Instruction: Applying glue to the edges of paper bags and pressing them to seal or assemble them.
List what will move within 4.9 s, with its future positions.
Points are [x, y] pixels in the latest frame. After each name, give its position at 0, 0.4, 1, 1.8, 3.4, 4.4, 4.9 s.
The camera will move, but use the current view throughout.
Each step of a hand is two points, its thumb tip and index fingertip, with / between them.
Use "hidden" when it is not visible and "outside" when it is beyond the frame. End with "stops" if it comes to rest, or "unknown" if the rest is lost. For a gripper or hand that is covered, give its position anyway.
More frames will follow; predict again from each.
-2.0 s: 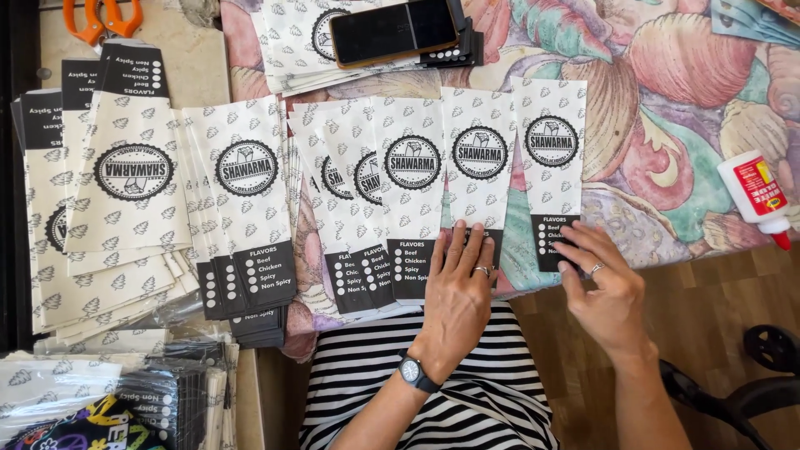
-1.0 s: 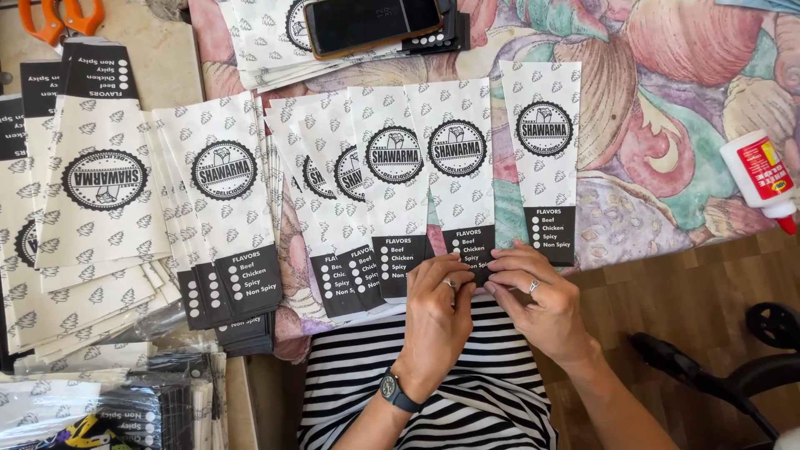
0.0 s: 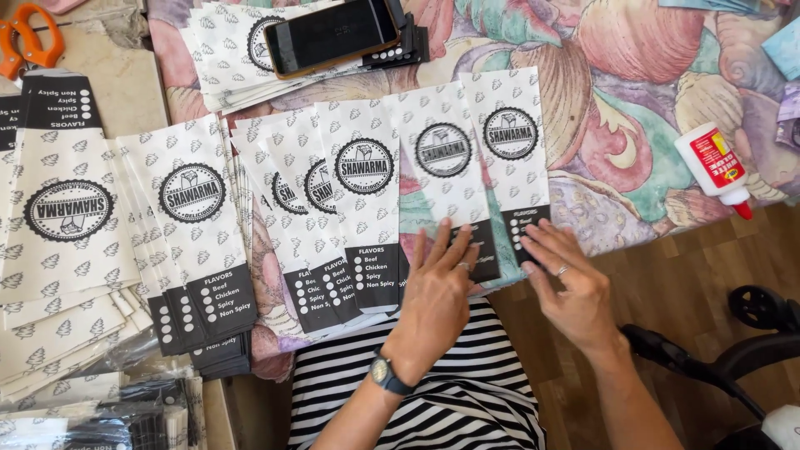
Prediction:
shawarma paper bag: [514, 165] [614, 139] [582, 143] [593, 151] stops
shawarma paper bag: [448, 183] [558, 154] [533, 158] [524, 175] stops
shawarma paper bag: [366, 200] [366, 200] [366, 200] [370, 198] [408, 200] [433, 191] [433, 191]
shawarma paper bag: [325, 219] [325, 219] [325, 219] [325, 219] [325, 219] [368, 203] [485, 167]
shawarma paper bag: [291, 222] [291, 222] [291, 222] [291, 222] [291, 222] [322, 210] [377, 209]
shawarma paper bag: [200, 230] [200, 230] [200, 230] [200, 230] [200, 230] [226, 222] [228, 229]
left hand: [467, 286]/[478, 253] [554, 254]/[574, 219] [546, 252]/[555, 227] [377, 290]/[374, 240] [399, 270]/[377, 248] [369, 278]/[356, 247] [308, 296]/[300, 271]
right hand: [524, 263]/[519, 241] [618, 232]/[618, 213] [591, 237]/[590, 216] [418, 316]/[404, 292] unknown

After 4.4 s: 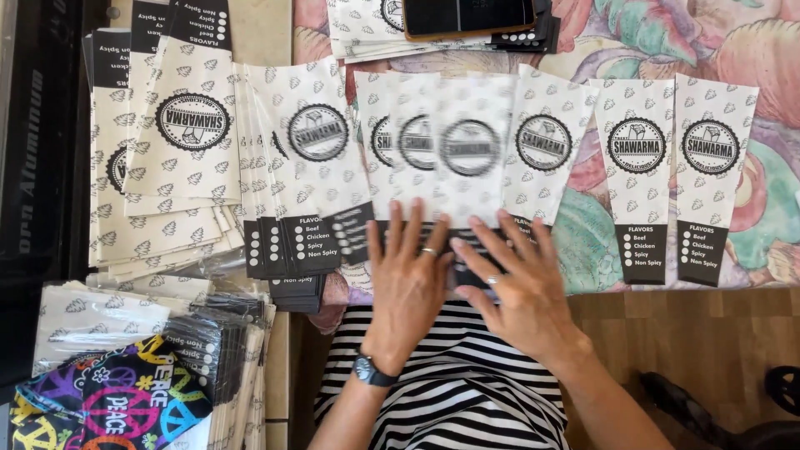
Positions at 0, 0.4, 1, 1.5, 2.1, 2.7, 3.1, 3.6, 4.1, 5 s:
shawarma paper bag: [470, 177] [599, 168] stops
shawarma paper bag: [416, 175] [470, 187] [472, 182] [470, 182] [470, 182] [470, 182] [470, 182] [469, 179] [439, 178] [421, 181]
shawarma paper bag: [380, 172] [380, 172] [380, 172] [380, 172] [398, 179] [397, 182] [394, 182] [402, 180] [368, 186] [364, 185]
shawarma paper bag: [326, 165] [327, 172] [367, 185] [329, 151] [271, 175] stops
left hand: [444, 252]/[439, 219] [382, 255]/[380, 229] [372, 262]/[375, 238] [336, 233]/[317, 205] [422, 298]/[422, 280] [408, 298]/[410, 284] [405, 286]/[404, 285] [378, 299]/[420, 266] [360, 294]/[382, 274] [421, 294]/[423, 287]
right hand: [459, 283]/[456, 241] [502, 270]/[490, 236] [436, 295]/[427, 256] [428, 303]/[426, 254] [435, 303]/[436, 281] [421, 295]/[423, 287] [418, 288]/[422, 283] [474, 281]/[466, 266] [420, 305]/[426, 259] [436, 299]/[437, 287]

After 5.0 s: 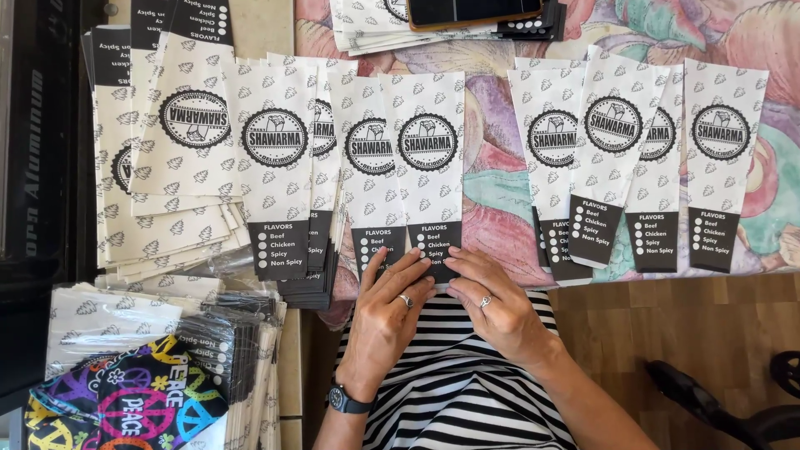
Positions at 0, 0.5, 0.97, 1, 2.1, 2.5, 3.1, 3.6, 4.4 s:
shawarma paper bag: [550, 170] [550, 170] [547, 174] [547, 175] [478, 174] [480, 173] [475, 175] stops
shawarma paper bag: hidden hidden hidden hidden [549, 162] [549, 162] [549, 162] [550, 165] [537, 173]
left hand: [432, 289]/[433, 281] [415, 277]/[435, 267] [398, 287]/[437, 259] [398, 287]/[436, 259] [474, 292]/[480, 277] [475, 281]/[478, 277] [449, 287]/[493, 259] [519, 288]/[541, 265] [532, 277]/[527, 275]
right hand: [446, 293]/[447, 281] [464, 275]/[457, 273] [494, 282]/[520, 236] [488, 283]/[512, 237] [494, 291]/[497, 281] [491, 283]/[491, 278] [543, 272]/[547, 253] [541, 281]/[545, 254] [545, 275]/[546, 274]

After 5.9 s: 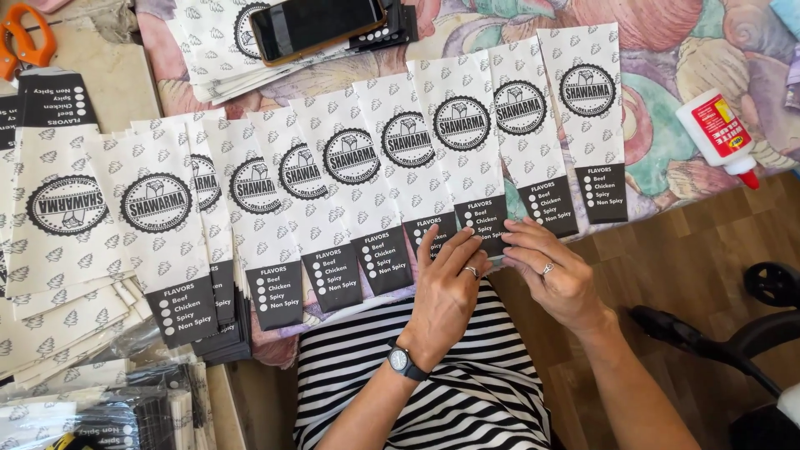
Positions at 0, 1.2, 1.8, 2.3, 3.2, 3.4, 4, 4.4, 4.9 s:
white glue bottle with red cap: [719, 134] [719, 134] [716, 123] [768, 153] [684, 225] [684, 226] [684, 230] [705, 232] [675, 231]
shawarma paper bag: [590, 121] [590, 121] [569, 124] stops
left hand: [492, 262]/[484, 256] [474, 261]/[498, 240] [470, 264]/[497, 235] [495, 245]/[520, 226] [580, 228]/[586, 210] [572, 234]/[586, 207] [567, 233]/[586, 207] [590, 229]/[580, 211] [567, 214]/[584, 206]
right hand: [501, 255]/[501, 253] [571, 223]/[595, 190] [700, 157]/[709, 135] [743, 154]/[770, 152] [666, 227]/[698, 226] [668, 226]/[709, 222] [666, 229]/[711, 223] [689, 230]/[738, 227] [658, 229]/[701, 229]

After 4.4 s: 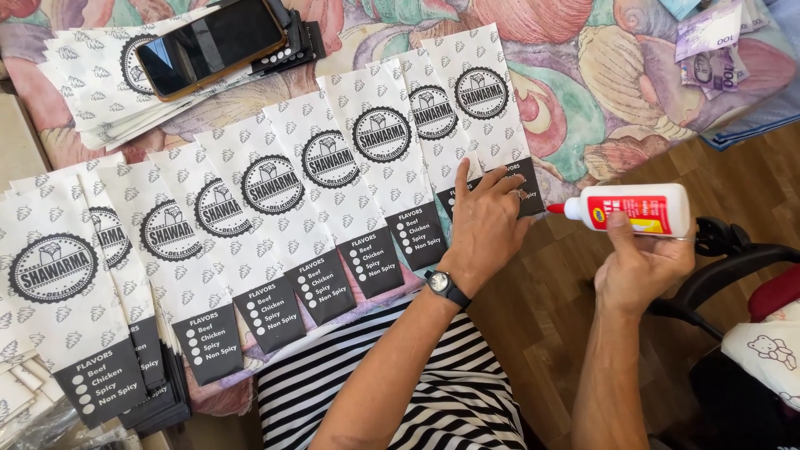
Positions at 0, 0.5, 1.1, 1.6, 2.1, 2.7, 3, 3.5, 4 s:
white glue bottle with red cap: [629, 210] [603, 212] [635, 213] [562, 225] [558, 227] [552, 226] [554, 226] [567, 223] [508, 240]
left hand: [528, 220]/[516, 204] [505, 209]/[519, 200] [490, 206]/[524, 194] [478, 246]/[474, 226] [474, 248]/[475, 223] [469, 231]/[474, 221] [457, 232]/[472, 222] [451, 229]/[469, 221] [427, 269]/[423, 248]
right hand: [614, 211]/[655, 202] [587, 214]/[624, 208] [624, 211]/[663, 201] [549, 231]/[581, 212] [541, 233]/[578, 218] [538, 233]/[577, 218] [541, 230]/[577, 214] [557, 225]/[591, 210] [500, 250]/[532, 225]

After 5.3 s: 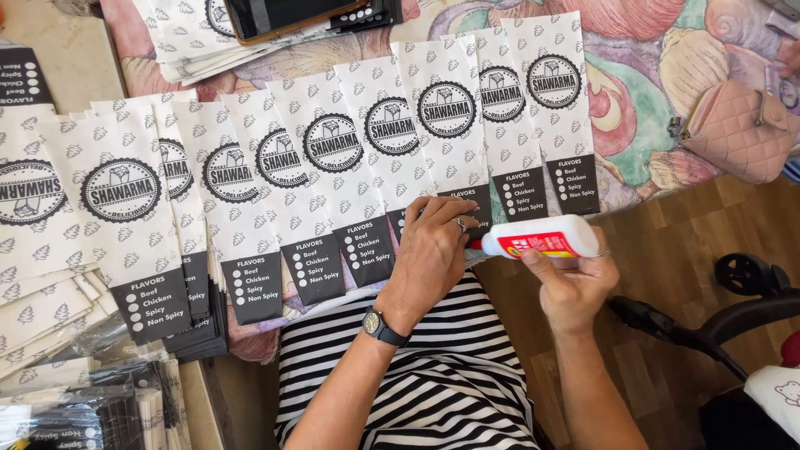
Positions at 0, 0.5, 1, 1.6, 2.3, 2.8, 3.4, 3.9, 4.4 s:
white glue bottle with red cap: [541, 239] [548, 236] [582, 232] [474, 252] [487, 249] [477, 253] [476, 251] [472, 252] [443, 260]
left hand: [461, 236]/[474, 229] [444, 233]/[475, 230] [437, 234]/[465, 231] [420, 281]/[416, 250] [422, 275]/[414, 249] [398, 256]/[413, 248] [387, 257]/[412, 250] [369, 280]/[369, 267] [370, 300]/[367, 265]
right hand: [527, 250]/[561, 231] [531, 245]/[567, 225] [571, 239]/[607, 216] [469, 270]/[489, 239] [480, 265]/[504, 234] [474, 266]/[495, 239] [470, 265]/[495, 236] [468, 268]/[490, 235] [440, 278]/[454, 247]

